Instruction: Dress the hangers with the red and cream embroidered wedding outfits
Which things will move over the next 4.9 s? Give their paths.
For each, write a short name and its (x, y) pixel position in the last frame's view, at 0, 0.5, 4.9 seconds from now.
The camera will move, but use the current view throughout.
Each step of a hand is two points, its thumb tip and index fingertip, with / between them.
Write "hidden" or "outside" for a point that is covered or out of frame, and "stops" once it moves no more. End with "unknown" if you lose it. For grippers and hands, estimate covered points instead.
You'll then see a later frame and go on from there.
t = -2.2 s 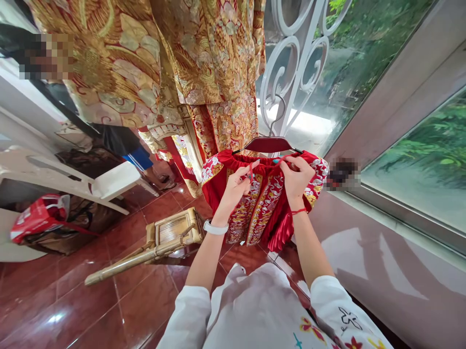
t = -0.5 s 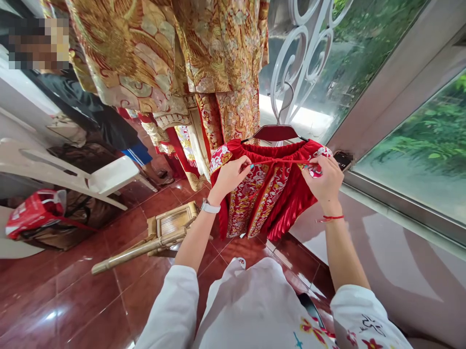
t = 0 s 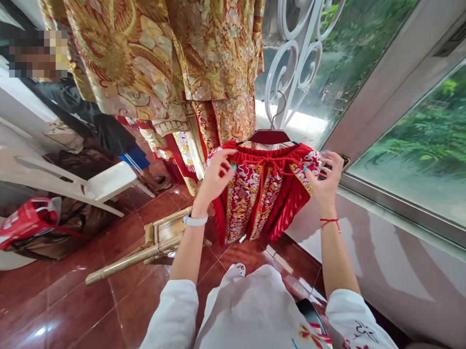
left hand: (232, 166)/(233, 153) (219, 155)/(215, 156) unknown
right hand: (303, 170)/(318, 153) (317, 159)/(309, 151) (302, 165)/(307, 144)

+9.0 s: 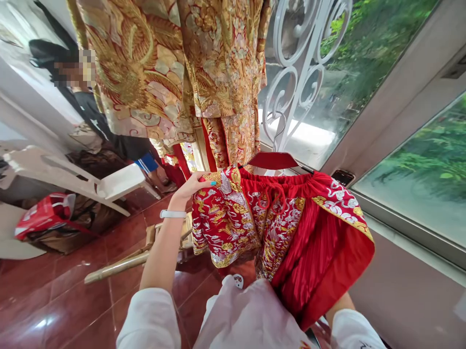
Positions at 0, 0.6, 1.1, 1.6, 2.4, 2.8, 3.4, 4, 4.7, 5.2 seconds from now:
red embroidered jacket: (229, 215) (230, 211) (241, 198) (248, 206) (242, 207) (244, 203) (262, 200) (259, 194) (261, 194) (265, 197)
left hand: (218, 185)/(216, 181) (210, 182)/(213, 175) (227, 178)/(231, 165) (230, 184)/(227, 171) (218, 183)/(214, 174) (245, 193)/(229, 180) (267, 210)/(267, 208) (263, 192)/(266, 191) (247, 241)/(242, 238) (252, 253)/(248, 253)

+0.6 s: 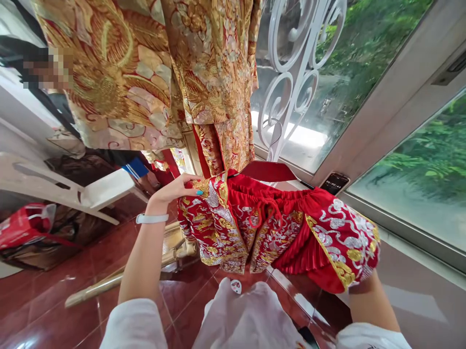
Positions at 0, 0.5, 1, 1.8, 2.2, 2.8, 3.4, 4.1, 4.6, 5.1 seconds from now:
red embroidered jacket: (226, 223) (238, 208) (245, 218) (239, 218) (241, 213) (259, 209) (256, 202) (257, 198) (261, 202) (261, 197)
left hand: (203, 193)/(207, 184) (222, 187)/(226, 172) (225, 193)/(222, 179) (212, 193)/(208, 183) (242, 203)/(224, 189) (265, 221)/(265, 217) (260, 201)/(264, 200) (245, 248)/(239, 245) (250, 262)/(246, 261) unknown

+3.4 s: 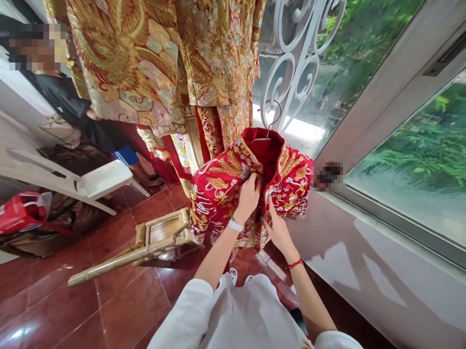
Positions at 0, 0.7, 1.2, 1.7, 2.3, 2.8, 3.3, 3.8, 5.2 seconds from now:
left hand: (259, 184)/(262, 183) (242, 234)/(237, 232) (247, 246)/(243, 246) unknown
right hand: (264, 220)/(266, 202) (267, 223)/(269, 223) (260, 252)/(261, 248) (258, 261)/(261, 262) (272, 261)/(272, 263) (257, 262)/(257, 259) (251, 263)/(251, 252) (251, 262)/(251, 250) unknown

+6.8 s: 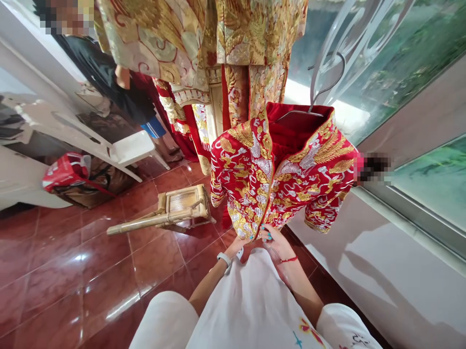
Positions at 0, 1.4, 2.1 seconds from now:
left hand: (256, 238)/(254, 234) (256, 230)/(256, 234) (216, 145)/(218, 157)
right hand: (258, 227)/(264, 233) (292, 143)/(284, 164) (346, 151)/(347, 146)

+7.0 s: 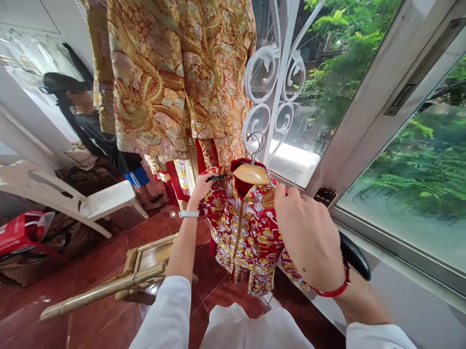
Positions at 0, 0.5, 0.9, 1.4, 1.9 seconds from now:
light wooden hanger with black arms: (251, 174) (242, 171) (252, 177) (249, 178) (250, 174)
left hand: (217, 180)/(219, 181) (210, 172)/(211, 175) (202, 193)/(207, 189) (198, 203)/(205, 200) (205, 199)/(210, 195)
right hand: (286, 201)/(278, 204) (265, 202)/(259, 201) (289, 187)/(277, 185) (257, 150)/(245, 139) (250, 147)/(246, 134)

